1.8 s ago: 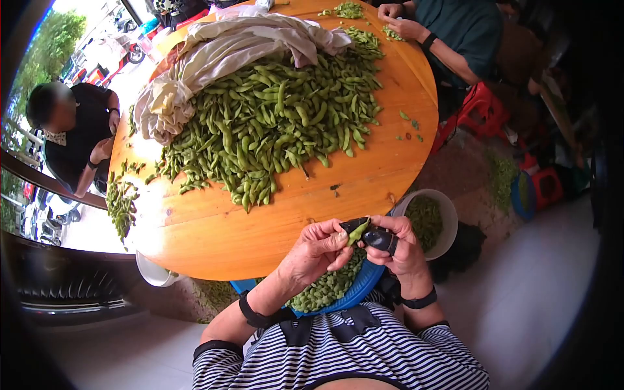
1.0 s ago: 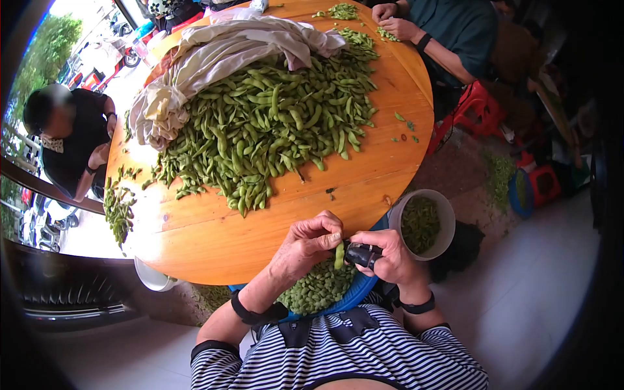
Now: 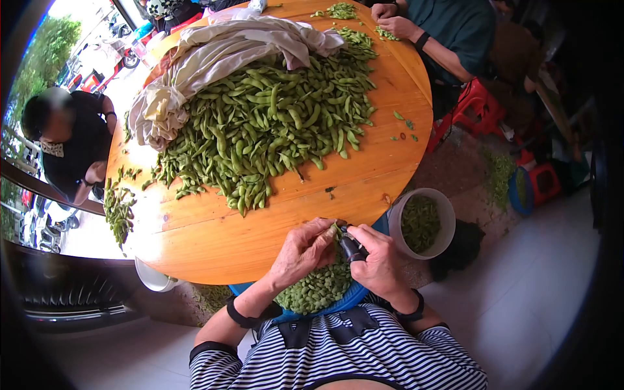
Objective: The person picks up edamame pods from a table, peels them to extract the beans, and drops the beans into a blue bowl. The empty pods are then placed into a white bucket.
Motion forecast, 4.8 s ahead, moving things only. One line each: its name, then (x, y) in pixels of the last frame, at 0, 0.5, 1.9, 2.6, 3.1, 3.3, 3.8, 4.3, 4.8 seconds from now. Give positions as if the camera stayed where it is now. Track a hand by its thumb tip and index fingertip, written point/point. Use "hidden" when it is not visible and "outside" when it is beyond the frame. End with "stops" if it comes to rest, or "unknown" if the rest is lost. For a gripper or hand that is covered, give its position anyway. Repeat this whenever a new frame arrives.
green edamame pod: (336, 232) (333, 224) (340, 233) (346, 228) (346, 232) (347, 225) (412, 208) hidden hidden
left hand: (335, 235)/(342, 229) (332, 229)/(346, 209) (333, 236)/(344, 225) (332, 234)/(332, 231) (340, 236)/(342, 245) (335, 234)/(336, 248) (344, 293)/(347, 285) (279, 167)/(289, 156) (287, 182)/(288, 170)
right hand: (357, 255)/(350, 230) (339, 250)/(342, 223) (357, 239)/(354, 218) (358, 239)/(353, 214) (359, 243)/(355, 220) (362, 241)/(344, 226) (419, 226)/(412, 205) (452, 220)/(453, 199) (369, 239)/(352, 218)

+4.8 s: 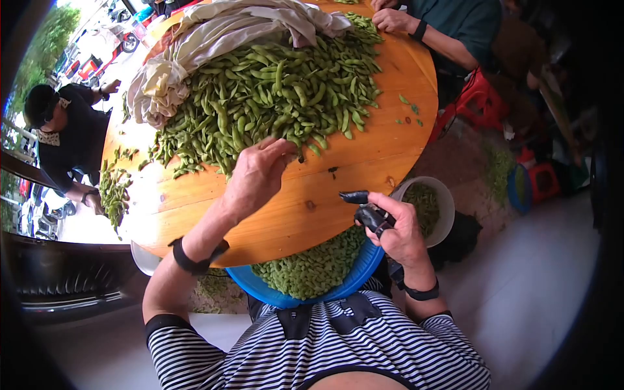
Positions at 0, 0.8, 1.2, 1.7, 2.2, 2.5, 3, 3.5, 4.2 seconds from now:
green edamame pod: (292, 148) (331, 209) (335, 204) (333, 214) (401, 198) hidden hidden hidden hidden
left hand: (291, 160)/(293, 147) (325, 208)/(325, 212) (336, 210)/(333, 208) (328, 219)/(329, 222) (344, 261)/(351, 258) (348, 256)/(353, 243) (344, 219)/(347, 217) (340, 228)/(339, 224) (325, 215)/(320, 211)
right hand: (375, 221)/(358, 199) (360, 219)/(333, 200) (353, 222)/(347, 198) (355, 233)/(347, 208) (414, 217)/(413, 197) (432, 226)/(426, 201) (367, 256)/(344, 226) (360, 260)/(331, 224) (346, 272)/(313, 226)

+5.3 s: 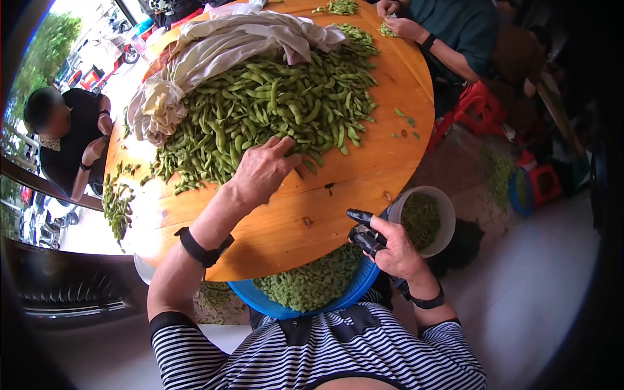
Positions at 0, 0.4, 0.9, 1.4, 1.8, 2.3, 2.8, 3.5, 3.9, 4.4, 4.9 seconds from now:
green edamame pod with brown tip: (296, 166) (334, 199) (337, 224) (340, 226) (335, 227) (328, 224) (359, 226) hidden hidden hidden hidden
short green edamame pod: (310, 166) (310, 166) (310, 166) (310, 166) (310, 166) (310, 166) (310, 166) (317, 164) (340, 218) (336, 226) (340, 237)
left hand: (280, 173)/(297, 157) (322, 207)/(321, 208) (322, 228)/(323, 223) (327, 232)/(328, 238) (339, 230)/(333, 229) (325, 237)/(332, 230) (342, 252)/(349, 240) (316, 167)/(320, 160) (335, 222)/(337, 223) (330, 229)/(332, 230) (333, 237)/(335, 238)
right hand: (373, 244)/(354, 214) (362, 233)/(343, 204) (363, 238)/(339, 221) (362, 240)/(347, 241) (358, 245)/(354, 246) (349, 251)/(346, 240) (379, 248)/(377, 236) (410, 230)/(402, 204) (361, 238)/(342, 221) (358, 242)/(339, 225) (366, 245)/(352, 246)

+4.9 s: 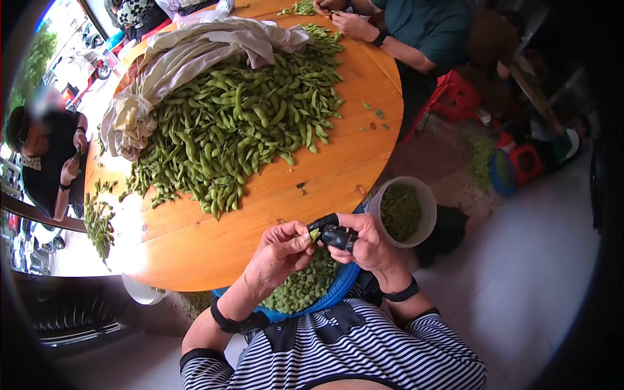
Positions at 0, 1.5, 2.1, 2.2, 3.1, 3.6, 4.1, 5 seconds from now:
plump green edamame pod: (288, 158) (287, 157) (313, 209) (309, 217) (308, 225) (305, 233) (303, 234) (301, 227)
left hand: (308, 235)/(309, 236) (270, 174)/(287, 163) (303, 213)/(307, 212) (297, 225)/(303, 226) (298, 229)/(294, 222) (298, 237)/(299, 225) (291, 238)/(302, 224) (300, 230)/(315, 218)
right hand: (342, 240)/(327, 243) (430, 212)/(430, 202) (341, 229)/(323, 209) (333, 234)/(311, 214) (332, 240)/(309, 228) (330, 246)/(320, 247) (326, 249)/(325, 240) (319, 244)/(315, 232)

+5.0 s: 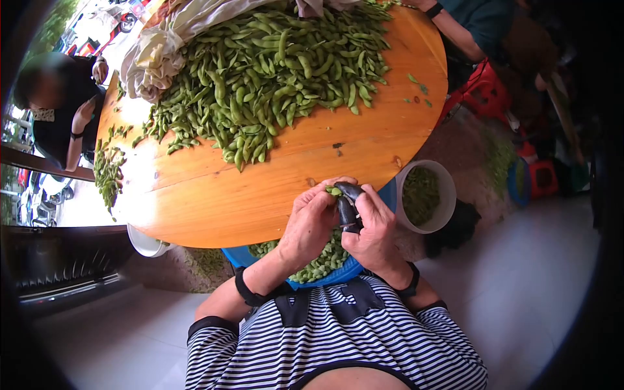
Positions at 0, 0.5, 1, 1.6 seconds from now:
slender green edamame pod: hidden hidden (258, 147) (329, 186)
small green edamame pod: hidden hidden (317, 136) (328, 146)
left hand: (334, 193)/(351, 183) (296, 193)/(303, 183) (274, 157)/(274, 147) (321, 198)/(316, 193)
right hand: (351, 212)/(351, 198) (461, 200)/(460, 183) (397, 195)/(383, 171) (358, 209)/(337, 208)

